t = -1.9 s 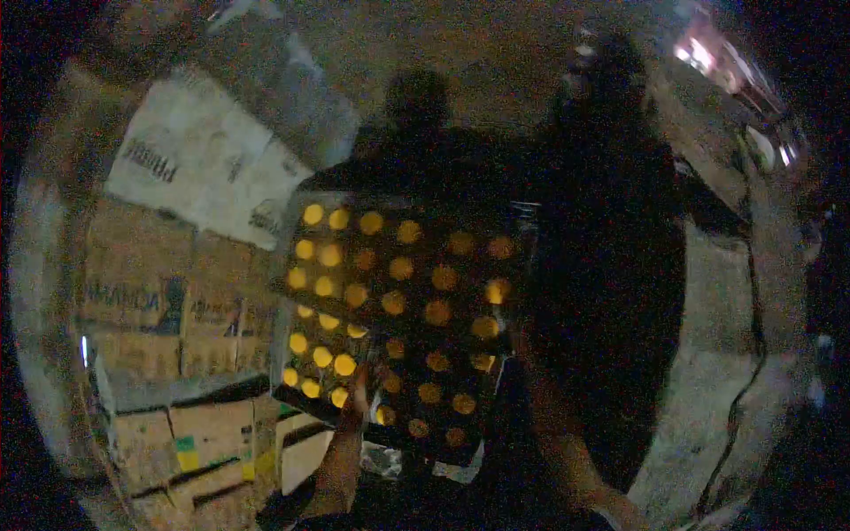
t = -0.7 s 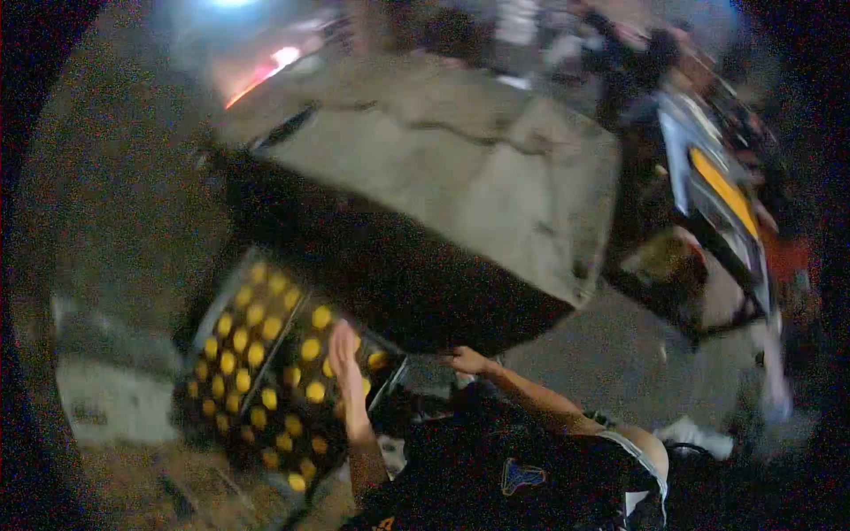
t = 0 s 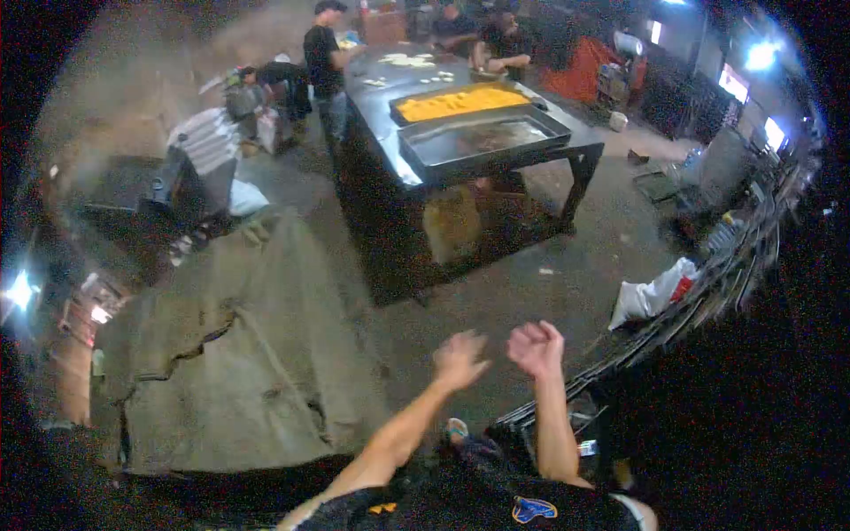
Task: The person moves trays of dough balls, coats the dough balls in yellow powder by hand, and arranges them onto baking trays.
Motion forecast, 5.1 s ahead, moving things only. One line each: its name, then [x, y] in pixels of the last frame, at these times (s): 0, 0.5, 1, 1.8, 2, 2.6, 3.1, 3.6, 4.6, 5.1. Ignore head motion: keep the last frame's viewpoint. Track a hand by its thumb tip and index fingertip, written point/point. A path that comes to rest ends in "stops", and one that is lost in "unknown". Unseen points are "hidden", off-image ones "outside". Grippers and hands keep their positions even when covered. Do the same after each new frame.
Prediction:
tray of yellow powder: [464, 102] [464, 102] [464, 102] [464, 102] [459, 105] [458, 110] [459, 122] stops
yellow coated dough ball: hidden hidden hidden [410, 99] [410, 99] [410, 99] [410, 99] [415, 110] [430, 153] [430, 154]
yellow coated dough ball: hidden hidden hidden [433, 105] [433, 105] [433, 105] [433, 105] [451, 119] [433, 156] [437, 165]
left hand: [478, 369]/[473, 353] [404, 291]/[403, 294] [355, 184]/[357, 187] [396, 111]/[398, 103] [406, 114]/[406, 109] [398, 117]/[399, 113] [399, 107]/[399, 109] [414, 118]/[416, 114] [423, 155]/[435, 151] [426, 111]/[432, 113]
right hand: [544, 327]/[529, 322] [523, 281]/[521, 281] [433, 145]/[432, 141] [402, 119]/[409, 115] [417, 123]/[419, 121] [404, 124]/[407, 125] [413, 123]/[419, 122] [452, 123]/[460, 122] [430, 157]/[440, 152] [434, 131]/[440, 135]

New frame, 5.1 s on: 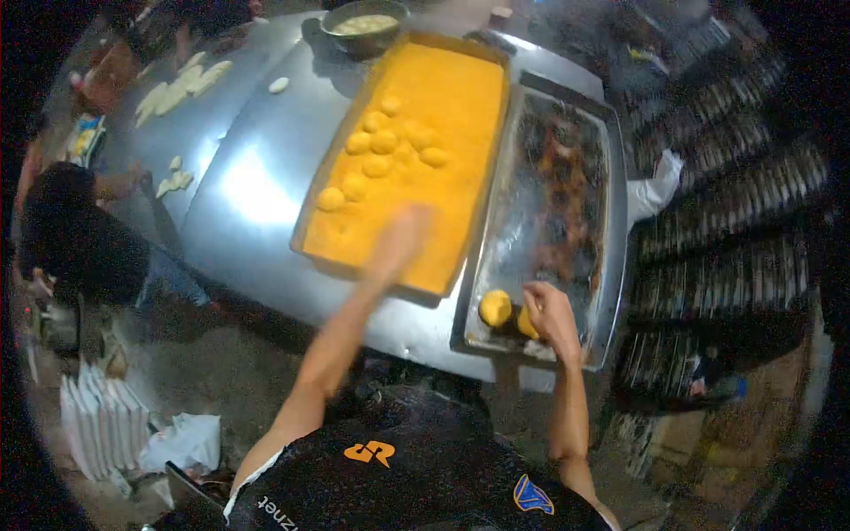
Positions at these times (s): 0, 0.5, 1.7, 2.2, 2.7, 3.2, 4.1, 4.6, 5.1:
yellow coated dough ball: [433, 157] [444, 153] [576, 325] stops
yellow coated dough ball: [331, 199] [342, 213] [508, 298] [529, 268] [519, 254] [509, 241] [553, 260] stops
yellow coated dough ball: [355, 187] [355, 187] [355, 187] [355, 187] [356, 181] [383, 174] [530, 250] [517, 241] [522, 242]
yellow coated dough ball: hidden hidden hidden [428, 138] [428, 138] [452, 139] [594, 276] [588, 271] [577, 267]
left hand: [422, 230]/[427, 218] [346, 209]/[341, 194] [499, 296]/[494, 282] [504, 288]/[494, 270] [353, 188]/[345, 186] [385, 178]/[376, 170] [531, 259]/[542, 239] [527, 275]/[530, 240] [392, 153]/[386, 152]
right hand: [521, 293]/[524, 284] [451, 156]/[456, 150] [567, 337]/[583, 317] [523, 282]/[536, 256] [495, 204]/[498, 194] [461, 143]/[461, 139] [553, 275]/[563, 253] [574, 283]/[587, 264] [568, 253]/[571, 245]

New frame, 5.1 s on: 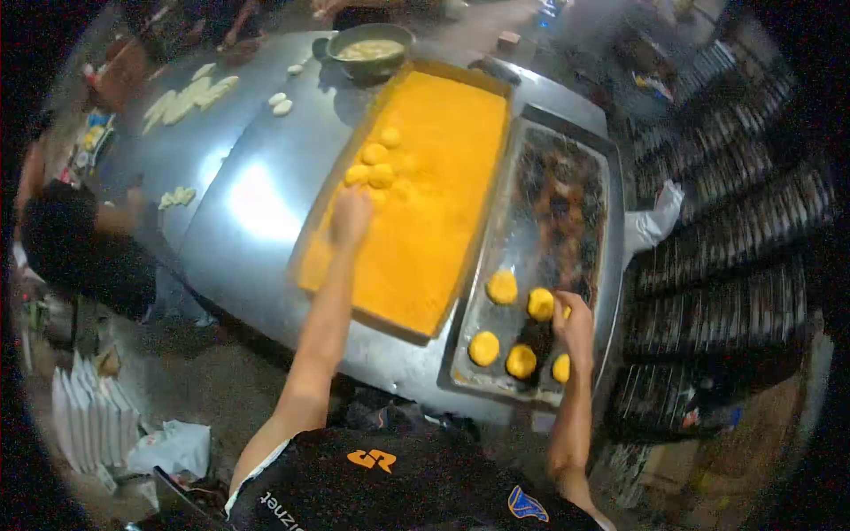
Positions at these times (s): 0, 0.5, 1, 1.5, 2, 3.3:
yellow coated dough ball: [563, 311] [581, 316] stops
yellow coated dough ball: [357, 177] [362, 171] [496, 207] [521, 237] stops
yellow coated dough ball: [381, 175] [388, 169] [560, 250] stops
yellow coated dough ball: [389, 137] [389, 137] [389, 137] [389, 137] [389, 137] [596, 261]
yellow coated dough ball: [375, 154] [375, 154] [375, 154] [375, 154] [375, 154] [533, 188]
left hand: [378, 193]/[372, 191] [363, 172]/[351, 176] [505, 212]/[500, 197] [527, 250]/[531, 224] [498, 221]/[496, 208] [536, 198]/[539, 182]
right hand: [552, 300]/[556, 292] [375, 177]/[391, 171] [560, 255]/[565, 242] [551, 267]/[564, 245] [539, 267]/[547, 252] [599, 264]/[606, 252]

